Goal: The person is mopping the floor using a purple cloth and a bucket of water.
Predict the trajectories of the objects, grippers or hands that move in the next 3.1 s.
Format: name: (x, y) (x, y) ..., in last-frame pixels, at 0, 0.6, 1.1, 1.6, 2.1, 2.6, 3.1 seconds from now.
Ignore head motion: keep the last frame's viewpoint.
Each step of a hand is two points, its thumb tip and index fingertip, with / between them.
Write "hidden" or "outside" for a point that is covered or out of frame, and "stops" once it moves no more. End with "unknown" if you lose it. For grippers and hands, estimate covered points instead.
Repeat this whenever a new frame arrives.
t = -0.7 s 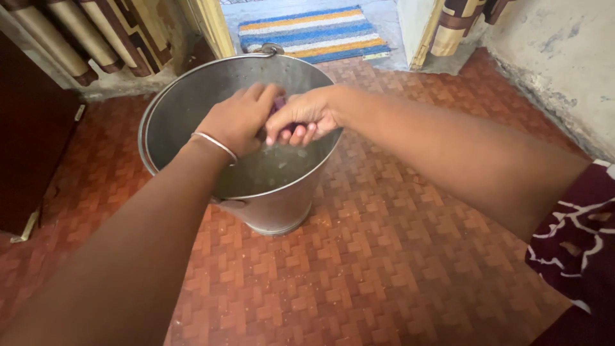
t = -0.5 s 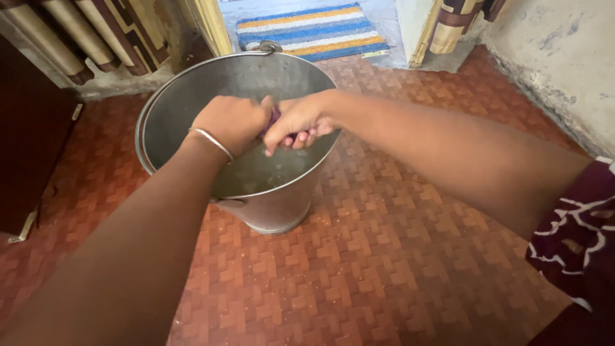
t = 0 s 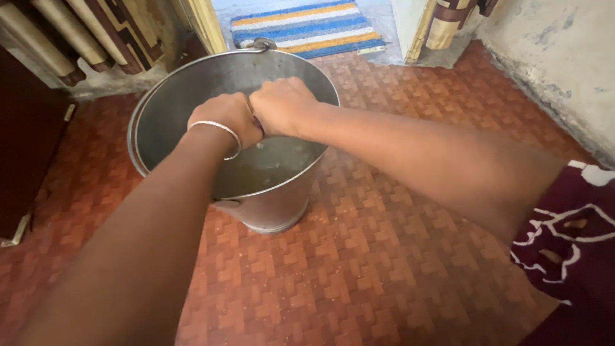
purple cloth: (256, 118) (266, 111) (276, 105) (262, 107) (261, 106) (270, 82) (418, 56)
left hand: (257, 129)/(245, 121) (270, 126)/(272, 131) (261, 109)/(261, 83) (247, 113)/(242, 68) (264, 114)/(233, 93) (270, 93)/(244, 59) (402, 78)/(400, 40)
right hand: (267, 125)/(271, 118) (266, 116)/(266, 102) (267, 108)/(260, 123) (258, 134)/(268, 121) (273, 106)/(275, 105) (278, 84)/(277, 69) (408, 71)/(427, 27)

